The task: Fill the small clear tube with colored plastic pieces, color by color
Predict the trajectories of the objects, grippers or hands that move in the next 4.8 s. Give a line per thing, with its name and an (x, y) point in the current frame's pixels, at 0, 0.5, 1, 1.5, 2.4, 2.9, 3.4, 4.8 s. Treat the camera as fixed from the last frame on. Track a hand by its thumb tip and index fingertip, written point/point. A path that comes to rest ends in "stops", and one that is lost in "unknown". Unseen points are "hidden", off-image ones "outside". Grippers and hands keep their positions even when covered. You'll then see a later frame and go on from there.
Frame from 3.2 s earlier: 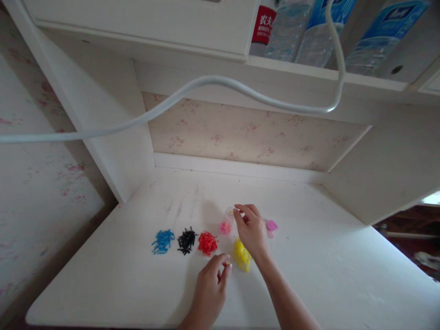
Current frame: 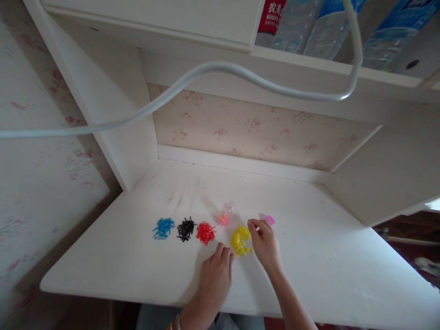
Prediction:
small yellow plastic piece: hidden hidden (266, 245) (269, 245) (232, 200) hidden hidden hidden
left hand: (229, 255)/(233, 258) (225, 242)/(227, 245) (227, 202)/(227, 201) (227, 200)/(229, 198) (225, 250)/(229, 250) (224, 245)/(226, 246) stops
right hand: (251, 222)/(247, 222) (254, 253)/(249, 251) (269, 250)/(264, 247) (271, 250)/(266, 248) (234, 199)/(231, 200) (233, 200)/(230, 201) unknown

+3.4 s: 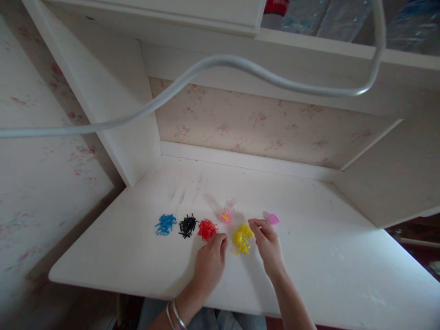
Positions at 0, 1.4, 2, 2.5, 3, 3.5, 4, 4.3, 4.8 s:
small yellow plastic piece: hidden hidden (260, 244) (261, 244) (263, 245) (261, 241) (242, 203) (233, 200) hidden
left hand: (225, 243)/(228, 242) (228, 243)/(230, 244) (230, 206)/(230, 202) (234, 198)/(236, 198) (234, 196)/(234, 198) (232, 226)/(232, 229) (234, 257)/(237, 259) (233, 258)/(238, 255) (230, 253)/(235, 255)

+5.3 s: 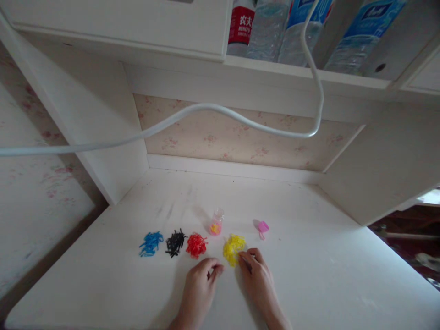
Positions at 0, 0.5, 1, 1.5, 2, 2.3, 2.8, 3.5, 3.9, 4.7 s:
small yellow plastic piece: (224, 268) (217, 213) hidden hidden hidden hidden hidden hidden hidden hidden
small yellow plastic piece: hidden hidden (249, 250) (225, 215) hidden hidden hidden hidden hidden hidden
small yellow plastic piece: hidden hidden hidden hidden hidden hidden hidden (250, 257) (250, 256) (219, 212)
left hand: (221, 265)/(222, 268) (213, 213)/(215, 211) (214, 220)/(218, 217) (234, 271)/(235, 269) (228, 267)/(230, 264) (226, 264)/(230, 265) (226, 264)/(229, 265) (223, 263)/(228, 262) (224, 262)/(229, 259) (219, 257)/(223, 257)
right hand: (242, 257)/(236, 256) (253, 255)/(248, 254) (255, 255)/(250, 254) (234, 216)/(228, 216) (236, 220)/(230, 219) (248, 262)/(245, 257) (250, 263)/(244, 263) (254, 262)/(252, 257) (253, 261)/(249, 258) (223, 212)/(220, 211)

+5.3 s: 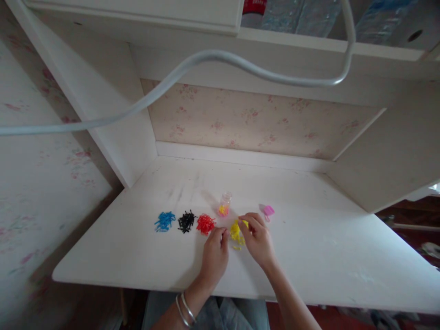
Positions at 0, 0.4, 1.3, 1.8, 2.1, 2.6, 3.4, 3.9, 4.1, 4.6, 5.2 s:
small yellow plastic piece: hidden hidden hidden hidden hidden hidden hidden hidden (237, 244) (226, 193) hidden
left hand: (227, 232)/(230, 233) (229, 232)/(232, 236) (228, 192)/(228, 190) (226, 193)/(229, 191) (220, 210)/(223, 208) (225, 248)/(230, 248) (223, 248)/(228, 250) (233, 248)/(235, 250) (233, 246)/(236, 249) (222, 192)/(223, 192) (225, 192)/(227, 193)
right hand: (241, 221)/(237, 219) (237, 240)/(233, 235) (255, 234)/(251, 228) (255, 233)/(250, 227) (254, 233)/(249, 228) (245, 199)/(240, 192) (245, 200)/(240, 197) (252, 247)/(248, 241) (252, 246)/(246, 242) (260, 242)/(253, 241) (262, 241)/(256, 240)

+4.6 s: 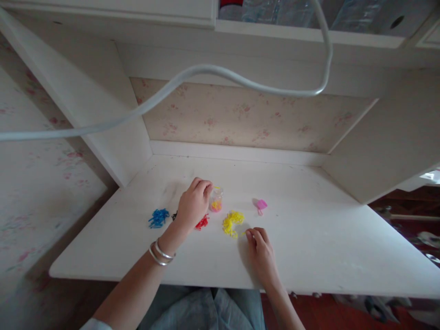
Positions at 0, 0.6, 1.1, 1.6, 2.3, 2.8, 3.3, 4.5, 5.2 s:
left hand: (211, 188)/(213, 188) (214, 187)/(218, 188) (209, 229)/(212, 228) (207, 239)/(212, 240) (209, 241)/(214, 242) (225, 237)/(225, 233) (221, 227)/(223, 229) (217, 187)/(220, 185) (222, 238)/(224, 234)
right hand: (250, 235)/(244, 234) (252, 233)/(247, 233) (250, 222)/(246, 223) (225, 187)/(222, 187) (238, 219)/(236, 219) (241, 237)/(236, 236) (241, 237)/(237, 237) (246, 233)/(242, 233) (248, 233)/(246, 233)

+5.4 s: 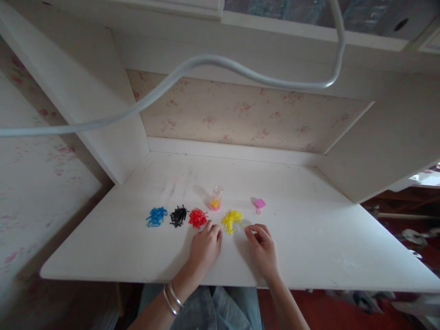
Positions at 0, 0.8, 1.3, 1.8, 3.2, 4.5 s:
left hand: (220, 233)/(221, 234) (215, 230)/(219, 231) (212, 225)/(216, 225) (212, 219)/(215, 221) (216, 231)/(219, 234) (227, 242)/(224, 243)
right hand: (248, 229)/(246, 230) (222, 187)/(221, 187) (238, 215)/(236, 214) (238, 230)/(233, 232) (253, 218)/(250, 221) (244, 216)/(241, 218)

